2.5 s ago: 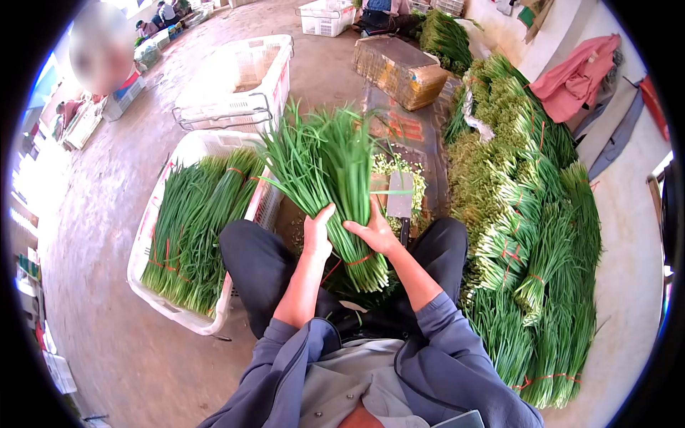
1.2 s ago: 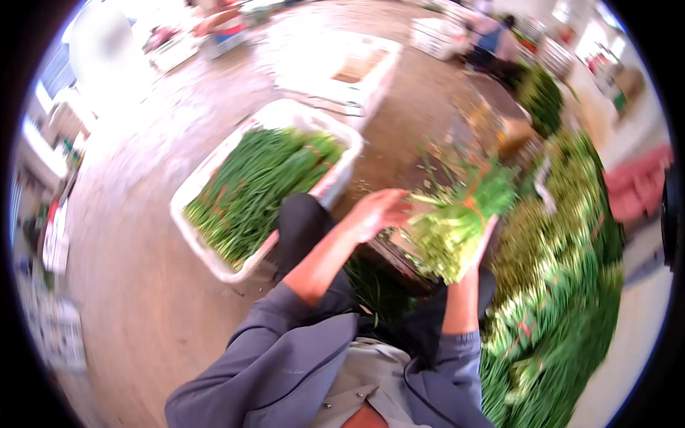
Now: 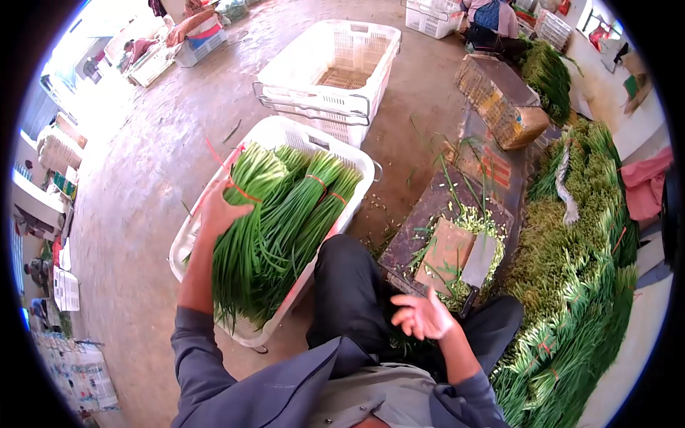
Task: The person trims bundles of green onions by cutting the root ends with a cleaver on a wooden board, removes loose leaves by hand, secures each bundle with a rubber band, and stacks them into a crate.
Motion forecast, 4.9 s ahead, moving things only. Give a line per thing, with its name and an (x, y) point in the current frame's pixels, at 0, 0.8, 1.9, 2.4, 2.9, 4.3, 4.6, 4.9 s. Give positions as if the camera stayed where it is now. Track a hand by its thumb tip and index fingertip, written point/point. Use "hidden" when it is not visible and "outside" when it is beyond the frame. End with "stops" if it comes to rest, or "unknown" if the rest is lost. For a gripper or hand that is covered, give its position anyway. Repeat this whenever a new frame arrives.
tied bundle of green onions: (244, 219) (287, 202) (269, 195) stops
tied bundle of green onions: (570, 351) (570, 351) (575, 361) (581, 324) (438, 277) (416, 257) stops
steel cleaver with black handle: (477, 265) (477, 265) (477, 265) (477, 265) (479, 263) (492, 263) (485, 264) (478, 264)
left hand: (249, 207)/(233, 180) (300, 176)/(287, 167) (298, 228)/(289, 208) (498, 323)/(537, 279) (453, 279)/(461, 241) (459, 271)/(463, 232) (457, 266)/(459, 234) (457, 267)/(458, 235)
right hand: (436, 284)/(393, 302) (449, 313)/(413, 318) (548, 366)/(566, 378) (574, 350)/(565, 334) (469, 295)/(484, 286) (493, 302)/(498, 298) (489, 301)/(493, 301) (480, 298)/(486, 297)

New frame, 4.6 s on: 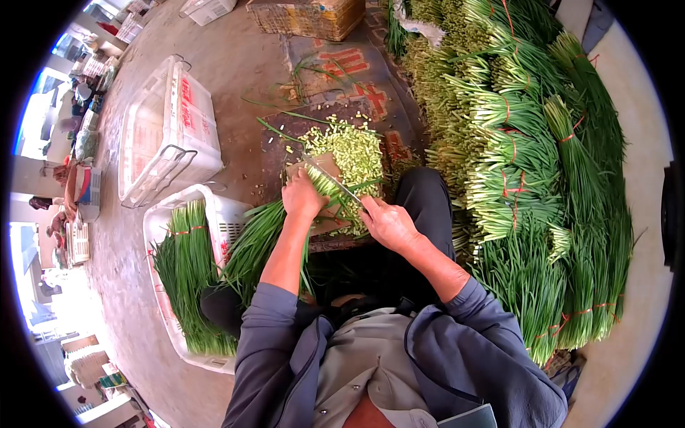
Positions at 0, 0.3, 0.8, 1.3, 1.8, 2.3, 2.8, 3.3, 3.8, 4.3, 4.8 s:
tied bundle of green onions: (276, 223) (276, 221) (272, 216) (273, 221) (258, 229) (255, 254) (218, 262) (274, 235) (260, 250) (246, 252) (245, 252)
steel cleaver with black handle: (334, 180) (335, 182) (326, 177) (316, 169) (321, 178) (331, 169) (327, 172) (323, 176) stops
left hand: (326, 198)/(301, 172) (326, 199)/(301, 172) (324, 198)/(305, 179) (323, 205)/(305, 178) (321, 212)/(309, 191) (310, 232)/(281, 190) (259, 248)/(215, 227) (285, 267)/(279, 252) (258, 240)/(282, 221) (241, 253)/(267, 226) (240, 256)/(255, 231)
right hand: (364, 213)/(370, 208) (361, 213)/(368, 207) (343, 203)/(350, 198) (334, 190)/(341, 187) (341, 208)/(345, 199) (361, 179)/(368, 161) (330, 165)/(318, 212) (305, 240)/(301, 240) (304, 256)/(312, 227) outside outside

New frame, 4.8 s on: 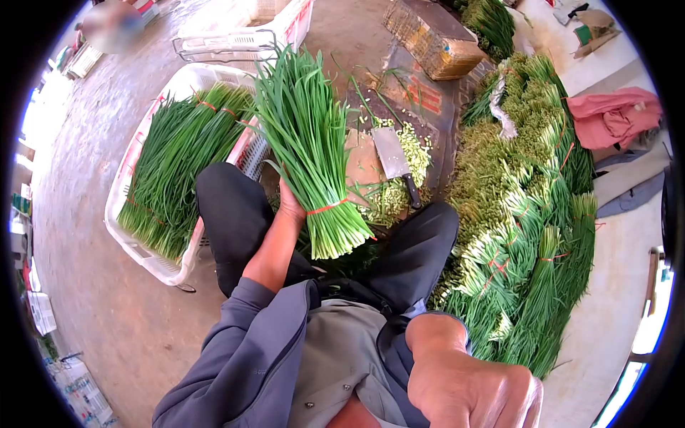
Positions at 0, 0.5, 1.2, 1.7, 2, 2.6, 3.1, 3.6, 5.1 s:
tied bundle of green onions: (310, 155) (310, 155) (303, 153) (304, 155) (310, 158) (321, 159) (323, 158) stops
left hand: (284, 159)/(312, 151) (289, 156)/(323, 145) (279, 158)/(306, 149) (284, 162)/(322, 162) (290, 165)/(325, 161) (300, 161)/(327, 155) (300, 161)/(335, 158) (299, 163)/(331, 159) (305, 163)/(338, 162)
right hand: outside (322, 185)/(329, 171) (378, 199)/(379, 198) (349, 185)/(347, 188) (371, 171)/(373, 171) (391, 152)/(391, 155) (351, 151)/(352, 153) (361, 163)/(362, 168) (330, 206)/(336, 199)

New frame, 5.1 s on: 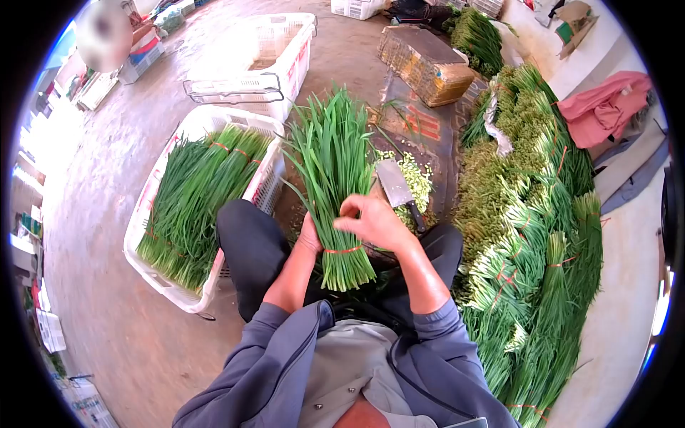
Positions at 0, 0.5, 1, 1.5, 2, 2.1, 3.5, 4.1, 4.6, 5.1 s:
tied bundle of green onions: (335, 193) (322, 194) (347, 191) (338, 194) (312, 185) (317, 184) (307, 210) (318, 204) stops
left hand: (315, 198)/(345, 195) (306, 192)/(333, 189) (311, 188)/(336, 192) (328, 197)/(344, 196) (313, 187)/(329, 178) (316, 199)/(327, 183) (295, 197)/(315, 191) (304, 199)/(324, 192) (305, 199)/(324, 192) (300, 198)/(317, 189)
right hand: (340, 234)/(344, 228) (421, 207)/(419, 209) (346, 224)/(359, 193) (355, 223)/(362, 219) (359, 216)/(365, 195) (345, 227)/(352, 202) (332, 248)/(327, 241) (345, 236)/(350, 236) (346, 237)/(351, 234) (356, 254)/(358, 249)

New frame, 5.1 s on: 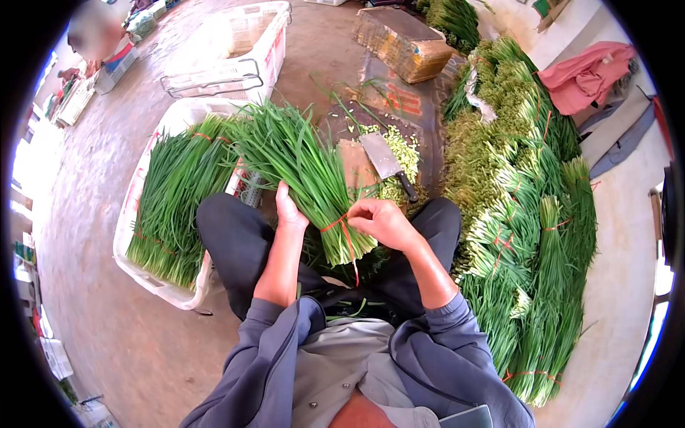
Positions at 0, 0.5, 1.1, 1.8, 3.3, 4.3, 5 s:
tied bundle of green onions: (306, 180) (303, 177) (309, 180) (310, 177) (336, 172) (344, 178) (339, 182)
left hand: (287, 174)/(304, 163) (290, 175)/(307, 167) (288, 174)/(304, 164) (294, 175)/(311, 168) (333, 190)/(333, 184) (341, 197)/(336, 190) (337, 195)/(330, 184)
right hand: (350, 223)/(352, 219) (334, 185)/(337, 190) (366, 196)/(366, 198) (324, 189)/(328, 187) (337, 170)/(336, 172) (320, 144)/(335, 143) (287, 107)/(284, 126)

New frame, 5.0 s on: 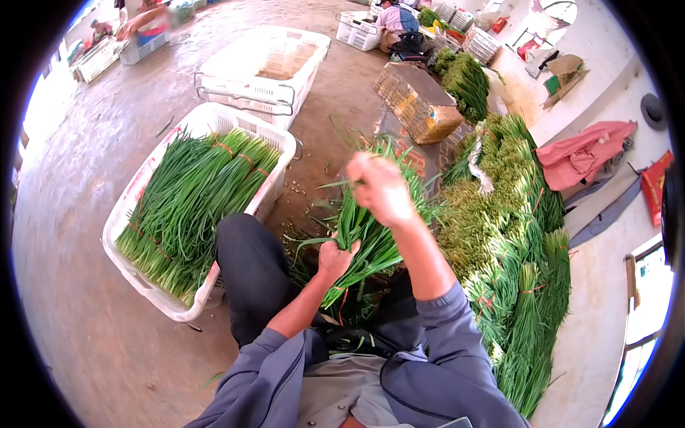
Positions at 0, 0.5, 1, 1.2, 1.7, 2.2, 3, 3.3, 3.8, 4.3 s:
tied bundle of green onions: (362, 230) (347, 223) (355, 218) (355, 219) (348, 222) (353, 220) (355, 219) (355, 223) (360, 224) (366, 229)
left hand: (359, 242)/(352, 230) (328, 217)/(343, 215) (351, 232)/(341, 218) (340, 232)/(336, 224) (336, 229)/(336, 222) (344, 237)/(342, 227) (347, 241)/(346, 233) (349, 240)/(348, 232) (352, 243)/(351, 235) (356, 249)/(357, 242)
right hand: (360, 158)/(351, 174) (370, 254)/(370, 242) (358, 246)/(387, 221) (365, 243)/(378, 226) (365, 240)/(390, 219) (347, 206)/(348, 193) (347, 215)/(347, 218) (403, 182)/(400, 179) (416, 178)/(411, 181) (390, 156)/(387, 152)

